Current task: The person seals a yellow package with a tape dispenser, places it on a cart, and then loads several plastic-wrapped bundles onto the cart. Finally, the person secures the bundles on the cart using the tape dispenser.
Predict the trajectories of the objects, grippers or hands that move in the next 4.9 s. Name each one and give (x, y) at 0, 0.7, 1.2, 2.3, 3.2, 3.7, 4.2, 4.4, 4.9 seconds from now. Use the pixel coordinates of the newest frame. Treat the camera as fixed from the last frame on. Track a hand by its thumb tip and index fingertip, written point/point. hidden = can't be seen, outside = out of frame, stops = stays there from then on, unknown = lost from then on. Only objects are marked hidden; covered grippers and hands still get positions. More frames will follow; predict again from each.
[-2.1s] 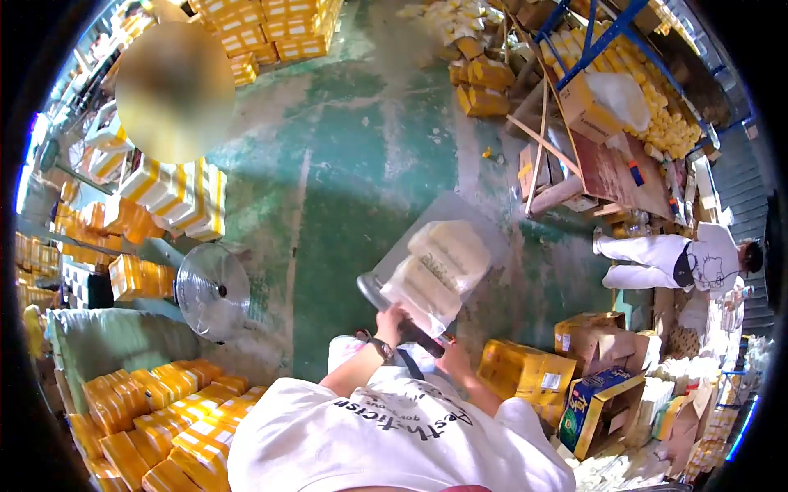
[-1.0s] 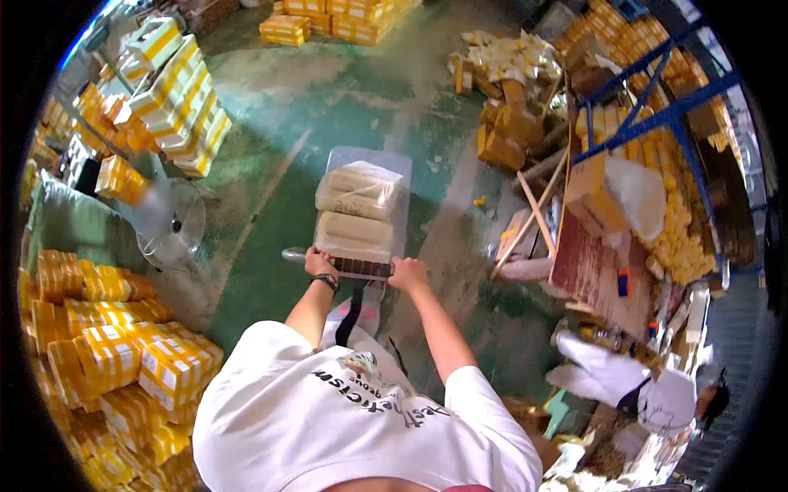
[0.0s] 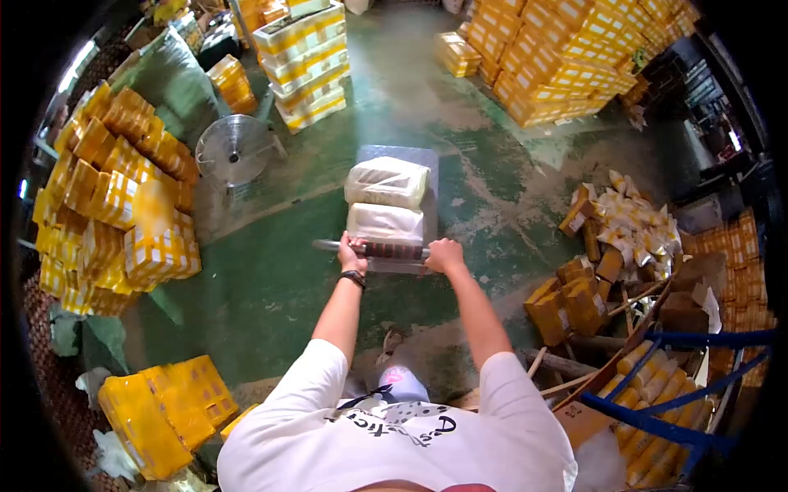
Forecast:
grey platform cart: (394, 207) (379, 210) (393, 249) (356, 370) (416, 347) (432, 324) (413, 311) (411, 305) (421, 317)
left hand: (344, 231)/(348, 240) (391, 259)/(395, 265) (383, 295)/(384, 305) (297, 294)/(291, 294) (350, 336)/(339, 334) (416, 346)/(419, 346) (429, 355)/(417, 338) (438, 340)/(423, 333) (459, 371)/(454, 367)
right hand: (431, 259)/(435, 253) (469, 237)/(462, 233) (468, 305)/(466, 299) (270, 367)/(283, 366) (391, 406)/(394, 399) (472, 358)/(476, 343) (480, 313)/(482, 290) (483, 306)/(483, 288) (508, 322)/(506, 308)

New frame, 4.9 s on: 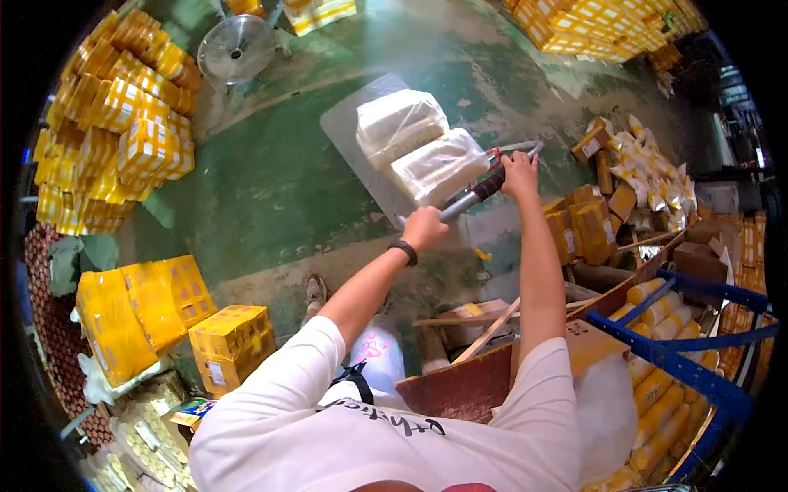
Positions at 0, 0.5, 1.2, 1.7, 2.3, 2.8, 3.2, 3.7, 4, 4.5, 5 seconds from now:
grey platform cart: (400, 154) (432, 176) (446, 235) (432, 257) (445, 248) (438, 248) (435, 250) (431, 258) stops
orange and blue tape dispenser: (492, 470) (492, 470) (492, 470) (492, 470) (492, 470) (492, 470) (492, 470) (495, 468) (498, 459) (491, 443) (457, 443)
left hand: (442, 226)/(437, 224) (437, 284)/(434, 278) (348, 273)/(350, 265) (316, 241)/(321, 239) (324, 261)/(328, 260) (318, 258)/(323, 253) (327, 349)/(342, 331) (327, 361)/(338, 346) (340, 386)/(339, 373) (374, 409)/(377, 399) outside/(453, 475)
right hand: (507, 179)/(505, 161) (504, 270)/(525, 248) (380, 335)/(398, 333) (324, 322)/(334, 321) (365, 367)/(375, 361) (352, 369)/(365, 364) (354, 389)/(371, 380) (479, 466)/(488, 470) (484, 462)/(499, 470) (487, 459)/(491, 459) outside/(451, 467)

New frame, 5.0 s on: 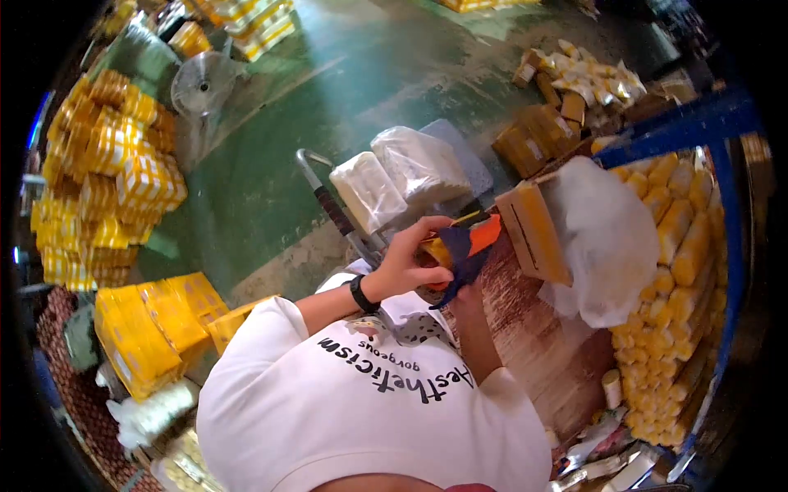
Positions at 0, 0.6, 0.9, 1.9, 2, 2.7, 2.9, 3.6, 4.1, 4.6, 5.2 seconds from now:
orange and blue tape dispenser: (461, 252) (380, 172) (357, 162) (377, 192) (382, 196) (361, 165) (362, 169) (376, 187) (400, 227) (493, 264) (507, 312)
plastic-wrapped bundle of rolls: (367, 192) (367, 192) (367, 192) (359, 176) (359, 176) (354, 174) (353, 178) (350, 170) (345, 167) (351, 171) (370, 187)
left hand: (452, 279)/(447, 222) (290, 172)/(288, 169) (316, 171)/(315, 170) (343, 168)/(338, 170) (344, 169)/(339, 171) (339, 166)/(337, 168) (341, 166)/(339, 167) (342, 168)/(340, 169) (338, 165)/(337, 167) (279, 182)/(278, 179) (362, 184)/(364, 180)
right hand: (457, 285)/(453, 245) (372, 175)/(382, 166) (345, 162)/(358, 163) (360, 184)/(366, 188) (364, 186)/(370, 188) (342, 161)/(353, 156) (342, 161)/(352, 164) (357, 177)/(367, 176) (376, 211)/(387, 205) (469, 255)/(486, 263) (498, 310)/(513, 316)

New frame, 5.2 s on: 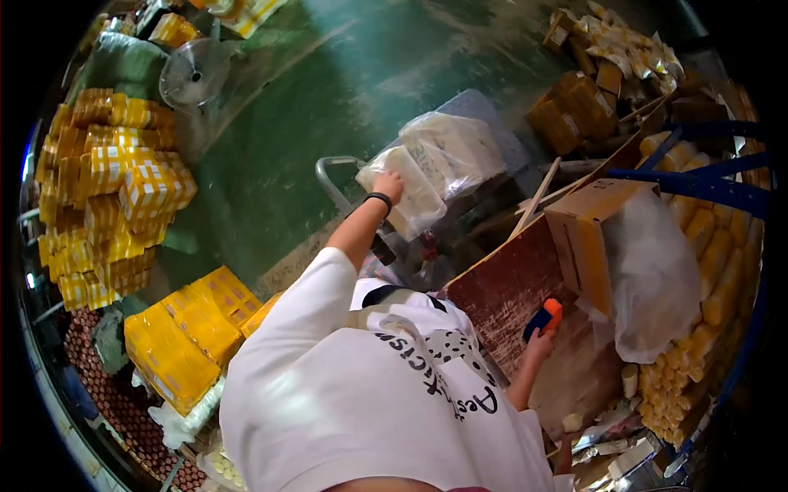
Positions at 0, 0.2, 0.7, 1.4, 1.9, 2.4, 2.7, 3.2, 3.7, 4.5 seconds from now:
plastic-wrapped bundle of rolls: (404, 192) (404, 190) (404, 189) (409, 182) (404, 182) (410, 181) (412, 180) (412, 179) (413, 176) (405, 185)
left hand: (395, 191)/(397, 185) (393, 185)/(394, 181) (397, 193)/(398, 189) (382, 186)/(395, 181) (396, 198)/(404, 197) (393, 188)/(407, 196) (404, 190)/(412, 192) (392, 181)/(397, 185) (391, 176)/(396, 174) (388, 181)/(366, 165)
right hand: (539, 328)/(552, 331) (548, 321)/(550, 323) (459, 222)/(459, 216) (406, 210)/(411, 195) (413, 214)/(414, 216) (411, 207)/(414, 203) (405, 205)/(411, 202) (405, 205)/(409, 206) (403, 198)/(408, 201) (395, 173)/(395, 143)

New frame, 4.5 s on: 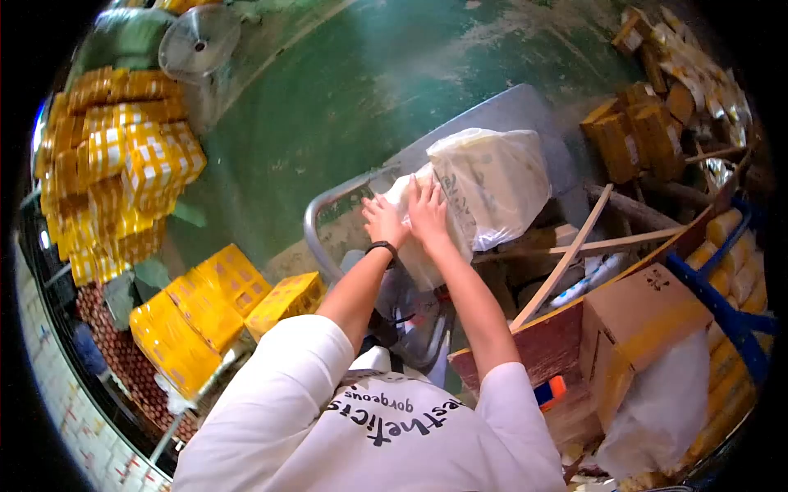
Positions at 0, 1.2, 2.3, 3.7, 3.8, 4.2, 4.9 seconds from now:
plastic-wrapped bundle of rolls: (425, 228) (427, 228) (419, 212) (422, 209) (423, 211) (422, 209) (428, 213)
left hand: (404, 221)/(378, 197) (391, 206)/(383, 210) (425, 257)/(425, 254) (427, 259)/(424, 258) (428, 268)/(427, 267) (435, 300)/(432, 289) (428, 293)/(425, 285)
right hand: (414, 210)/(418, 175) (420, 189)/(429, 181) (434, 251)/(439, 246) (423, 326)/(433, 329) (459, 345)/(470, 353) (437, 270)/(467, 258) (466, 266)/(464, 247)

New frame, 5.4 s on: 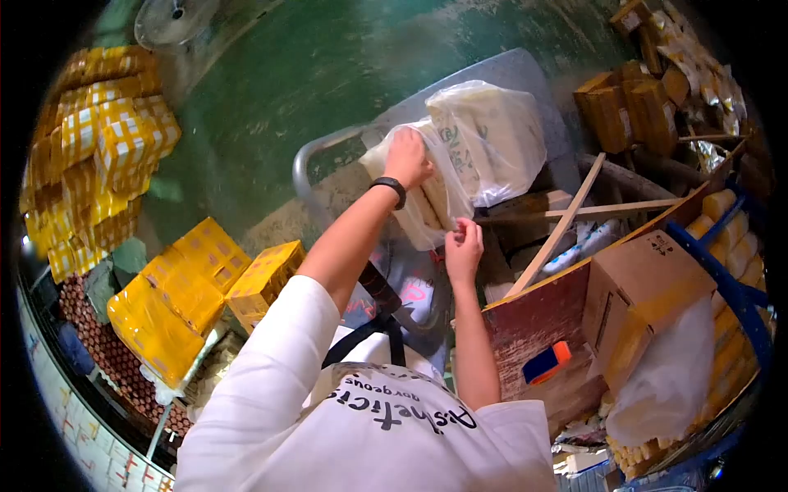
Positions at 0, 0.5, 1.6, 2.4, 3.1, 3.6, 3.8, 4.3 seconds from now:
plastic-wrapped bundle of rolls: (419, 184) (421, 191) (409, 167) (416, 175) stops
cream paper-wrapped roll: (433, 187) (423, 174) (429, 186) (423, 219) (543, 340) (549, 331) stops
left hand: (427, 160)/(416, 140) (414, 152)/(412, 144) (432, 221)/(431, 197) (407, 166)/(407, 150) (426, 241)/(431, 226) (401, 225)/(399, 219) (397, 225)/(393, 221) (391, 225)/(382, 221)
right hand: (452, 234)/(458, 221) (430, 183)/(441, 161) (473, 189)/(465, 205) (459, 234)/(421, 215) (526, 345)/(554, 360) (429, 177)/(428, 164) (398, 170)/(405, 149) (399, 169)/(423, 148)

